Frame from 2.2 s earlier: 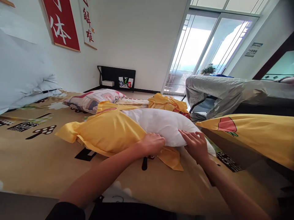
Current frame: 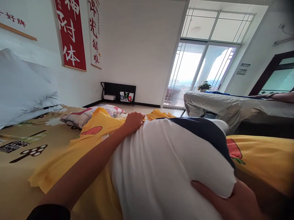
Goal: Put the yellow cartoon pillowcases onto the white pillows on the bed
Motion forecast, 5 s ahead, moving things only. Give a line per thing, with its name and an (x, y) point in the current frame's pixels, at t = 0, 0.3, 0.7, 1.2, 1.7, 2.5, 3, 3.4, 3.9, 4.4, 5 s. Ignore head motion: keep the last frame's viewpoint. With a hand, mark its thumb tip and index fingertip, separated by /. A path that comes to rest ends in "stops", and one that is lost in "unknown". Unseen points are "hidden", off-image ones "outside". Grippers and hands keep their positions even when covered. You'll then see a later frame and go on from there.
white pillow with navy side panel: (170, 168) (165, 167) (206, 152) (141, 143) (125, 161) (134, 156) (123, 152) (123, 150) (130, 151) hidden hidden
yellow rabbit-and-carrot pillowcase: (87, 150) (84, 150) (101, 131) (124, 127) (135, 125) (132, 126) (134, 132) (133, 131) (129, 131) (130, 138) (126, 141)
left hand: (142, 121)/(141, 122) (138, 125)/(138, 126) (142, 115)/(138, 125) unknown

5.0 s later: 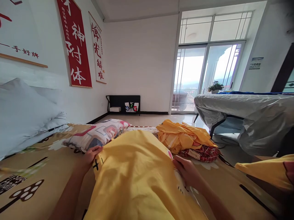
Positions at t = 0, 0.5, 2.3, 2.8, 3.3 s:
yellow rabbit-and-carrot pillowcase: (138, 174) (139, 176) hidden (140, 155) (142, 155)
right hand: (171, 160)/(178, 168) (171, 162)/(172, 165) unknown

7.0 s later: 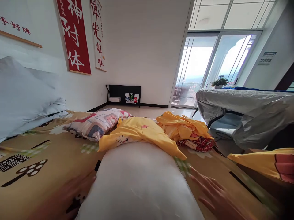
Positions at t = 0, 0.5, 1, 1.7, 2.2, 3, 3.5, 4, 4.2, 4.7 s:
white pillow with navy side panel: (140, 174) (151, 146) (147, 137) (142, 151) (143, 148) (143, 159) (140, 166) (144, 148) (145, 156) (146, 159)
yellow rabbit-and-carrot pillowcase: (140, 133) (135, 119) (142, 115) (143, 124) (143, 122) (142, 129) (142, 129) (142, 123) (142, 126) (144, 127)
left hand: (84, 194)/(96, 174) (103, 127)/(108, 121) (122, 115)/(121, 121) (129, 131)/(132, 130) (131, 124)/(129, 131) (146, 135)/(141, 140) (146, 145)/(138, 152) (155, 128)/(150, 133) (156, 129)/(154, 134) (153, 140)/(149, 145)
right hand: (200, 190)/(187, 174) (186, 148)/(178, 137) (174, 135)/(171, 141) (157, 145)/(158, 149) (165, 141)/(164, 145) (151, 150)/(151, 153) (148, 154)/(150, 160) (145, 162)/(151, 138) (145, 149)/(149, 136) (156, 167)/(143, 144)

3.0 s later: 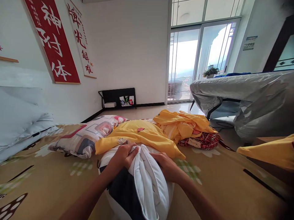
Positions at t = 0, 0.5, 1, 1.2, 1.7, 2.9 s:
white pillow with navy side panel: (140, 177) (138, 188) (139, 164) (142, 171) (144, 176) (144, 180)
yellow rabbit-and-carrot pillowcase: (138, 136) (138, 137) (136, 130) (137, 133) (139, 134) (137, 135)
left hand: (139, 146)/(135, 152) (141, 160)/(133, 170) (149, 135)/(145, 143) (152, 136)/(150, 142) (149, 151)/(145, 157) unknown
right hand: (149, 163)/(150, 168) (146, 170)/(149, 177) (138, 191)/(143, 153) (140, 165)/(143, 146) (157, 187)/(137, 159) (147, 184)/(144, 162)

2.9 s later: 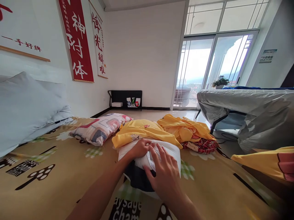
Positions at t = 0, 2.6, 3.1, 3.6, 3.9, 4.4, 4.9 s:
white pillow with navy side panel: (147, 162) (148, 157) (160, 166) (156, 174) (156, 180) (157, 178) (151, 176)
yellow rabbit-and-carrot pillowcase: (143, 131) (146, 131) (122, 134) (140, 140) (146, 141) (145, 137) (149, 134)
right hand: (150, 163)/(149, 148) (156, 178)/(138, 161) (173, 149)/(153, 135) (164, 172)/(146, 158) (166, 173)/(148, 158) (164, 163)/(148, 152) (142, 155)/(138, 153)

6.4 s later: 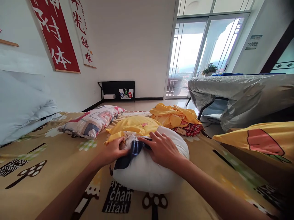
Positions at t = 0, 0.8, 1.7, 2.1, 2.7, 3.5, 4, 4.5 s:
white pillow with navy side panel: (149, 162) (171, 158) (174, 158) (174, 155) (180, 155) (188, 156) (191, 160) (179, 170)
yellow rabbit-and-carrot pillowcase: (133, 126) (132, 129) (134, 124) (135, 124) (140, 126) (149, 123) (142, 130) (137, 137)
left hand: (131, 150)/(128, 145) (129, 149)/(129, 147) (130, 144)/(132, 137) (145, 140)/(143, 138) (136, 153)/(141, 143) (156, 143)/(157, 140) (146, 148)/(146, 152) (128, 169)/(127, 175)
right hand: (148, 146)/(138, 136) (133, 175)/(132, 151) (153, 143)/(154, 129) (157, 140)/(158, 128) (159, 139)/(160, 131) (174, 138)/(175, 135) (159, 150)/(161, 144) (200, 199)/(198, 188)

